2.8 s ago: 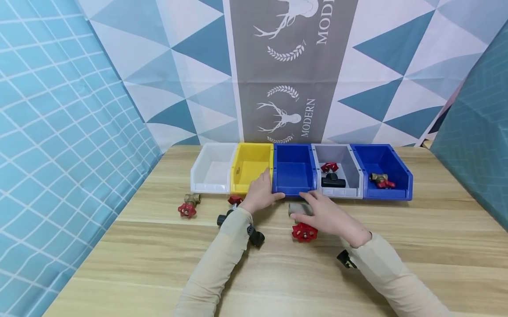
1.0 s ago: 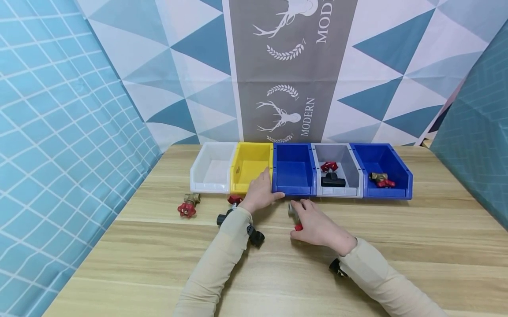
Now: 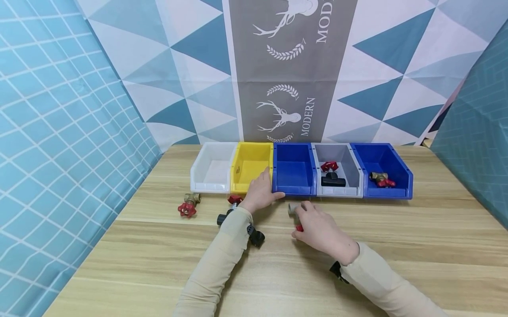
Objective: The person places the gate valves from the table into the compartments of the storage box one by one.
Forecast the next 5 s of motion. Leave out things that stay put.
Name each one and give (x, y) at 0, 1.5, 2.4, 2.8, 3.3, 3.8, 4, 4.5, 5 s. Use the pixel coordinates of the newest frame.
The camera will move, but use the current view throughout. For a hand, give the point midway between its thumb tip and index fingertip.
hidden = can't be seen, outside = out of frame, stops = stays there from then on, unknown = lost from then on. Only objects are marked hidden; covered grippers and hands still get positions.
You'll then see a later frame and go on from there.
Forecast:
gray gate valve with red handwheel: (298, 218) (301, 218) (302, 215) (302, 213) (302, 212) (302, 212) (304, 210) (304, 203) (304, 200)
right hand: (289, 226) (298, 231) (303, 222) (303, 220) (304, 219) (305, 217) (306, 215) (305, 209) (304, 205)

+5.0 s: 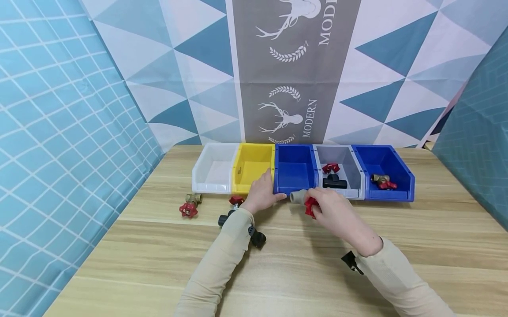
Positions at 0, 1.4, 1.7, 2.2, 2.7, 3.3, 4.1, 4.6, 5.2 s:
gray gate valve with red handwheel: (306, 201) (298, 179) (297, 178) (296, 176) (294, 174) (293, 173) (291, 175) stops
right hand: (306, 207) (295, 185) (294, 182) (291, 177) (288, 175) (288, 172) (286, 175) stops

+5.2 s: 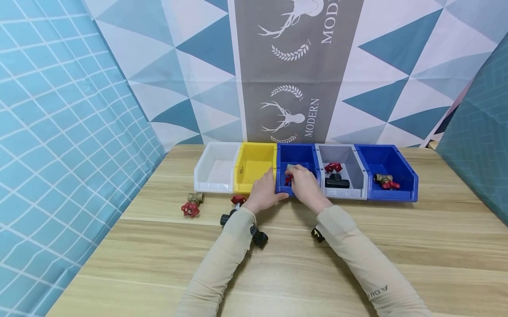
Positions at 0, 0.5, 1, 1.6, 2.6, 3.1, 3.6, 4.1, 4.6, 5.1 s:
black gate valve with red handwheel: (236, 208) (236, 208) (236, 208) (236, 208) (236, 208) (236, 208) (243, 213) (244, 213) stops
left hand: (276, 181) (276, 181) (272, 181) (259, 169) (252, 193) (246, 210) (243, 217) stops
right hand: (285, 176) (279, 180) (275, 185) (274, 171) stops

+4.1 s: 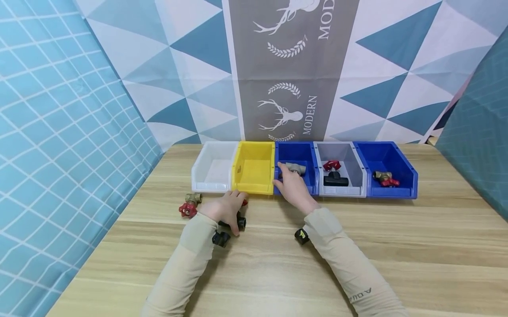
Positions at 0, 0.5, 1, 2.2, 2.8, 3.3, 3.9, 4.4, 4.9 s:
black gate valve with red handwheel: (239, 215) (240, 214) (242, 213) (246, 200) (248, 191) (250, 184) (253, 170) (256, 169) (257, 168)
left hand: (238, 217) (237, 220) (239, 219) (245, 204) (248, 195) (251, 188) (252, 179) (258, 177) (260, 176)

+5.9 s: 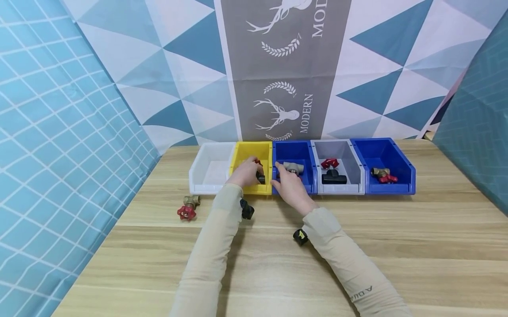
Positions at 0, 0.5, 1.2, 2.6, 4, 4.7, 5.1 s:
left hand: (257, 179) (254, 178) (254, 177) (239, 179) (190, 203) (191, 212) (189, 214)

